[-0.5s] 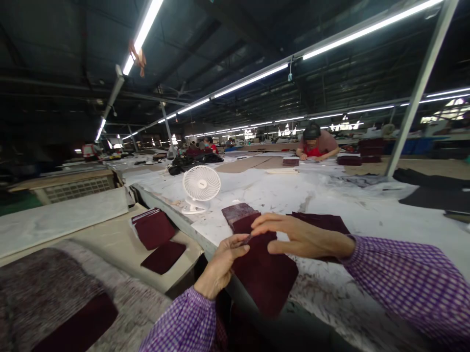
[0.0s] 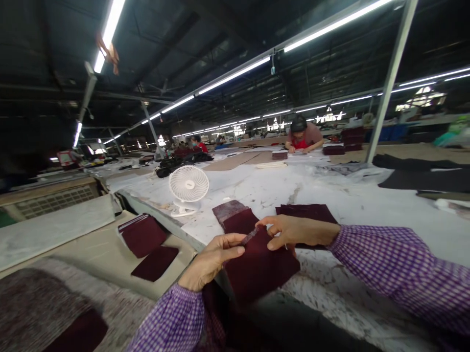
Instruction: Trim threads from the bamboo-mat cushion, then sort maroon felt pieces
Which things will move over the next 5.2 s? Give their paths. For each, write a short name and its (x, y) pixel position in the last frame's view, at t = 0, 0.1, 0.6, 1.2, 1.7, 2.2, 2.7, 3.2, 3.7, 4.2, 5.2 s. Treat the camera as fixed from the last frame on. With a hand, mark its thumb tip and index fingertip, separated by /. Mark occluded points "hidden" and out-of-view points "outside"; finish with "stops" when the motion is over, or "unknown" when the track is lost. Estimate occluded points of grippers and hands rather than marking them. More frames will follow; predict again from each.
maroon felt piece: (261, 266) (264, 273) (269, 270) (273, 268) (273, 269) (265, 268) (258, 272) (254, 276) (252, 276) (251, 277) (254, 274)
left hand: (249, 248)/(252, 238) (253, 242)/(256, 238) (258, 237)/(263, 235) (260, 236)/(264, 239) (259, 237)/(263, 240) (244, 247)/(250, 249) (242, 249)/(247, 248) (229, 253)/(233, 258) (224, 253)/(227, 253) (225, 256)/(227, 256) (231, 270)/(234, 255)
right hand: (268, 249)/(255, 230) (271, 251)/(257, 230) (277, 236)/(272, 238) (278, 238)/(271, 240) (276, 239)/(264, 235) (274, 238)/(262, 239) (268, 242)/(246, 244) (266, 243)/(241, 247) (265, 244)/(237, 249) (266, 243)/(237, 250) (257, 247)/(243, 242)

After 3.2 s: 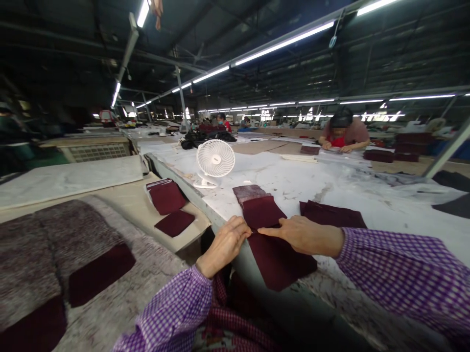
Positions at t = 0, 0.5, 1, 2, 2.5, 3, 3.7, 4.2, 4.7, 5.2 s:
maroon felt piece: (280, 259) (279, 259) (277, 259) (279, 258) (335, 226) (354, 216) stops
left hand: (249, 232)/(252, 237) (245, 231)/(247, 232) (244, 233)/(246, 234) (248, 247)/(252, 235) (266, 220)/(270, 213) (267, 219)/(271, 223) (253, 196)/(256, 202) (259, 186)/(258, 189) (262, 218)/(259, 221) (260, 219)/(257, 219)
right hand: (287, 233)/(259, 229) (287, 233)/(256, 231) (288, 233)/(256, 231) (276, 234)/(262, 225) (324, 200)/(331, 205) (328, 194)/(322, 195) (277, 204)/(274, 207) (272, 204)/(272, 196) (268, 195)/(264, 196) (265, 185)/(262, 184)

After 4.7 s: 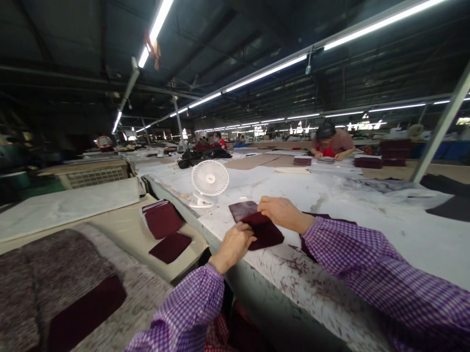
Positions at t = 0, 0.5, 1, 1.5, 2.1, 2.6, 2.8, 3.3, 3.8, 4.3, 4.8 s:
maroon felt piece: (264, 231) (261, 225) (263, 233) (262, 221) (261, 225) (263, 224) (263, 224) (264, 226) (264, 225) (260, 223) (248, 211)
left hand: (258, 237)/(255, 241) (256, 238)/(254, 238) (256, 235)/(252, 235) (258, 234)/(255, 236) (254, 227)/(254, 225) (253, 227)/(254, 225) (254, 227)/(255, 225) (250, 218)/(252, 218) (250, 195)/(255, 196) (257, 199)/(258, 200) (253, 198)/(255, 198)
right hand: (262, 212)/(258, 213) (259, 202)/(256, 202) (254, 212)/(256, 214) (258, 199)/(257, 195) (250, 203)/(251, 200) (257, 200)/(258, 200) (264, 204)/(266, 202) (263, 201)/(261, 201) (258, 201)/(255, 195) (261, 200)/(256, 197) (255, 215)/(254, 208)

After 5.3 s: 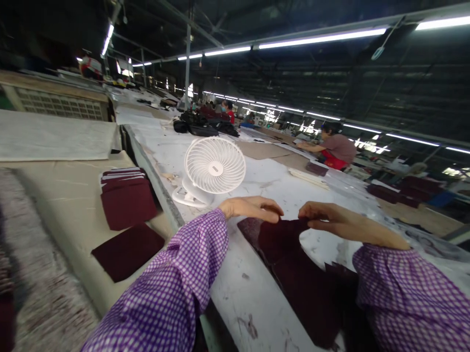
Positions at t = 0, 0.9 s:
maroon felt piece: (301, 277) (329, 302)
left hand: (282, 218)/(281, 219) (273, 278)/(277, 272)
right hand: (306, 224)/(301, 224) (289, 241)/(284, 244)

